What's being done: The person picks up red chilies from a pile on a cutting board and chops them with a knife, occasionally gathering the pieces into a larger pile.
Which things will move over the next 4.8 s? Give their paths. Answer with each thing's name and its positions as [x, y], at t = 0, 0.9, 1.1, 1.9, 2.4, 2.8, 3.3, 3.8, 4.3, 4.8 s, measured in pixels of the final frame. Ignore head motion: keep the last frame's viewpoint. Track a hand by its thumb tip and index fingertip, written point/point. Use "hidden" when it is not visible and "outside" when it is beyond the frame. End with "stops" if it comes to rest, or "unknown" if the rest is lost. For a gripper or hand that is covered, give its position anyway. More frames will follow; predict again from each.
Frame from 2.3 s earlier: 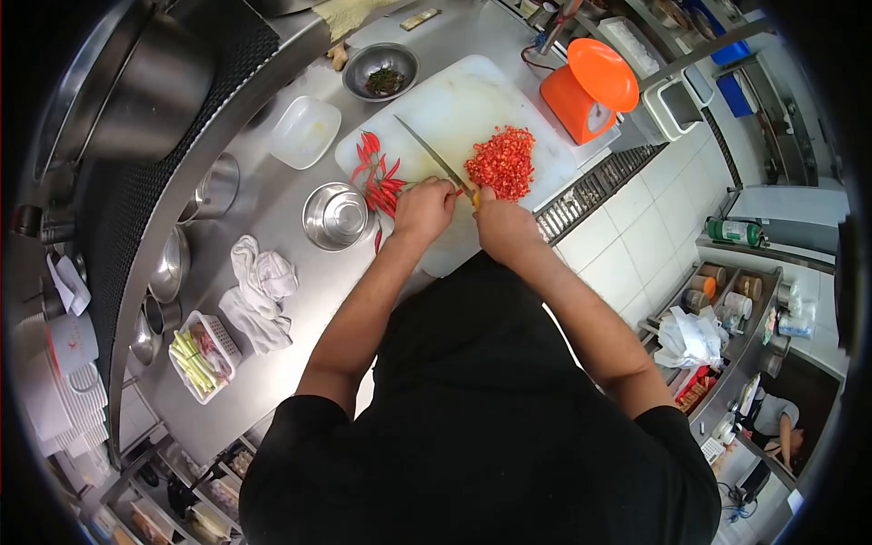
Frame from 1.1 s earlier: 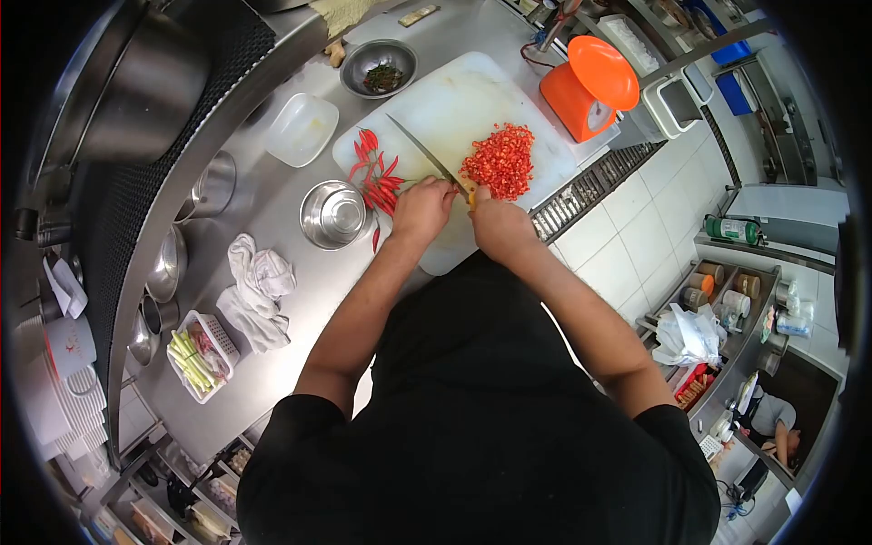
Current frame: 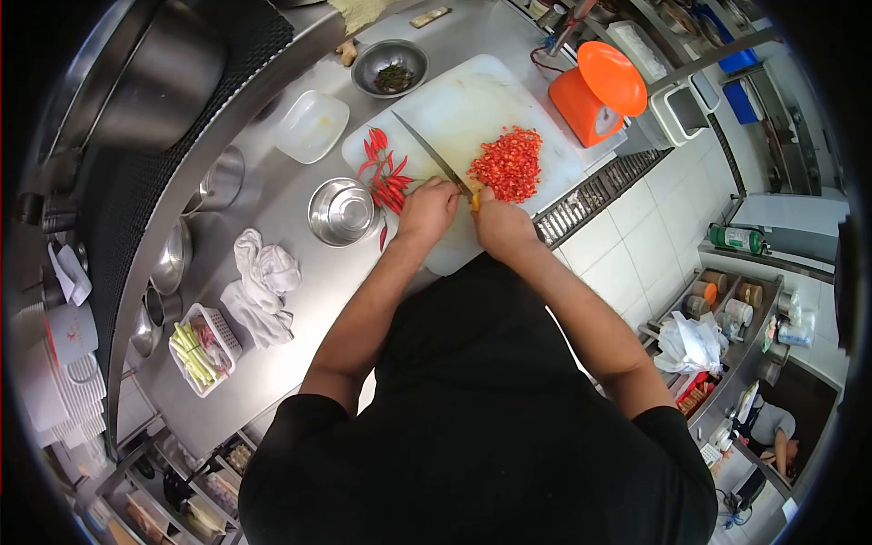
yellow-handled knife: [443, 163] [471, 172] [466, 165] [472, 167] [469, 161] [461, 162] [458, 160] [461, 164] [461, 166] [454, 162]
left hand: [453, 196]/[452, 192] [423, 116]/[418, 114] [395, 68]/[392, 51] [400, 159]/[396, 155] [465, 197]/[462, 195] [459, 195]/[458, 192] [457, 196]/[454, 193] [456, 193]/[454, 190] [458, 199]/[454, 195] [463, 200]/[459, 199]
right hand: [477, 215]/[489, 206] [499, 221]/[515, 214] [496, 220]/[514, 213] [498, 221]/[515, 213] [498, 215]/[514, 207] [492, 215]/[504, 208] stops

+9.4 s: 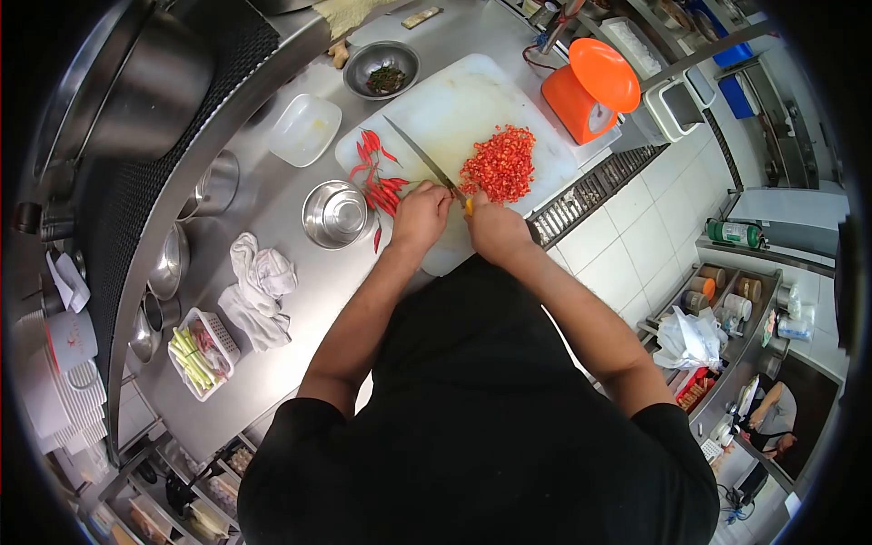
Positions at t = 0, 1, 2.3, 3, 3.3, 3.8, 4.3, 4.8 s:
yellow-handled knife: [436, 168] [465, 163] [470, 164] [466, 165] [463, 166] [460, 168] [454, 165] [450, 164]
left hand: [448, 201]/[447, 197] [446, 201]/[444, 200] [394, 164]/[391, 159] [448, 199]/[449, 195] [454, 204]/[455, 202] stops
right hand: [470, 218]/[483, 209] [495, 214]/[511, 206] [497, 215]/[513, 209] [493, 217]/[505, 210] [494, 217]/[504, 210] [497, 221]/[501, 212] [493, 221]/[496, 210] [491, 216]/[493, 205]

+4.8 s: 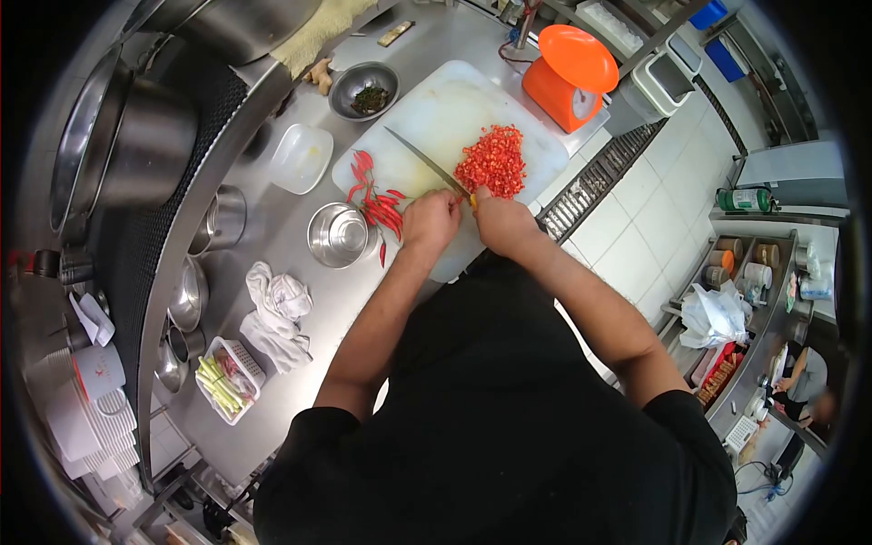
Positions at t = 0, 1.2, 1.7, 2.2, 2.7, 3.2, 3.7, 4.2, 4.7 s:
left hand: [455, 209]/[451, 207] [449, 205]/[447, 205] [451, 206]/[449, 205] [450, 208]/[448, 206] [436, 192]/[433, 194] [359, 132]/[358, 130] [405, 196]/[393, 192] [445, 202]/[444, 202] [440, 204]/[439, 205]

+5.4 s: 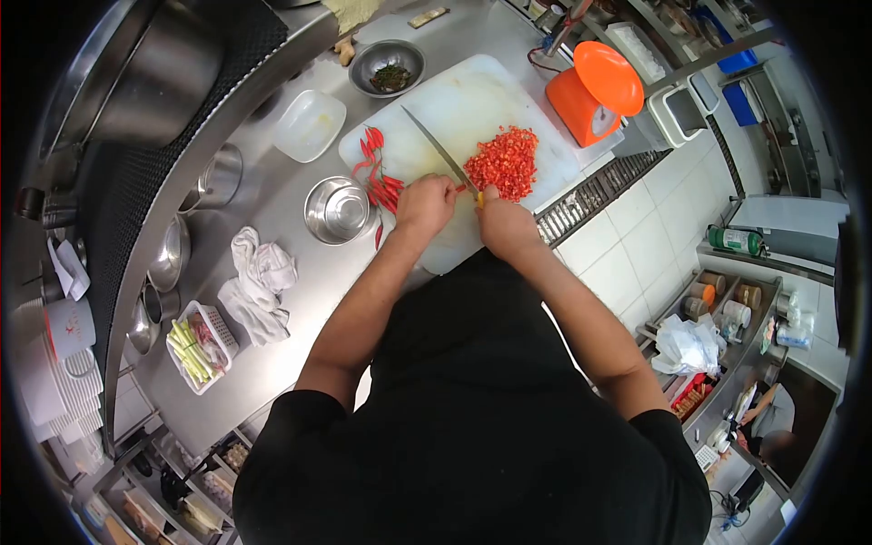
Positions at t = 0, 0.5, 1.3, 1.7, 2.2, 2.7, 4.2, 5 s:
yellow-handled knife: [451, 161] [449, 161] [452, 165] [451, 167] [445, 165] [446, 165] [473, 167] [474, 169]
left hand: [451, 192]/[449, 191] [454, 192]/[451, 190] [455, 195]/[451, 193] [455, 196]/[450, 196] [456, 194]/[450, 192] [448, 195]/[445, 194] [382, 80]/[380, 77] [369, 134]/[370, 120]
right hand: [481, 213]/[493, 204] [481, 211]/[494, 203] [481, 215]/[496, 205] [482, 216]/[495, 207] [478, 216]/[490, 207] [477, 217]/[490, 209] [498, 219]/[516, 210] [498, 220]/[516, 214]

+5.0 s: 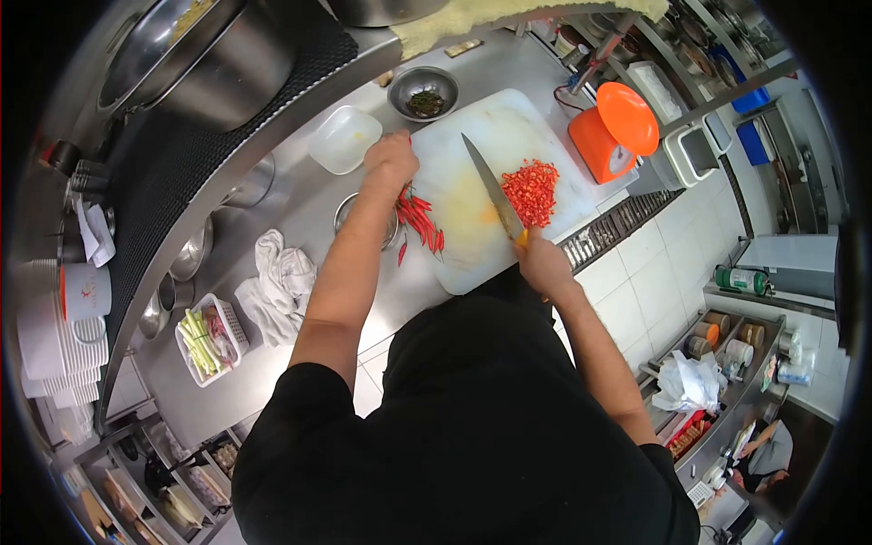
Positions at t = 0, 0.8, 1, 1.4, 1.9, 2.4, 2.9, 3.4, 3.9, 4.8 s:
yellow-handled knife: [499, 198] [501, 198] [499, 198] [483, 187] [483, 188] [483, 187] [480, 189] [473, 185] stops
left hand: [403, 155]/[405, 142] [467, 188]/[461, 185] [484, 212]/[474, 206] [474, 212]/[467, 210] [476, 214]/[475, 210] [479, 218]/[476, 213] [478, 217]/[476, 216] [479, 218]/[479, 214] [482, 219]/[479, 218] [471, 224]/[469, 224]
right hand: [517, 248]/[534, 243] [520, 249]/[535, 245] [519, 248]/[533, 242] [512, 241]/[516, 240] [503, 246]/[511, 234] [511, 242]/[515, 231] [507, 243]/[514, 233] [496, 236]/[509, 231] [495, 236]/[511, 230] [489, 232]/[507, 222]

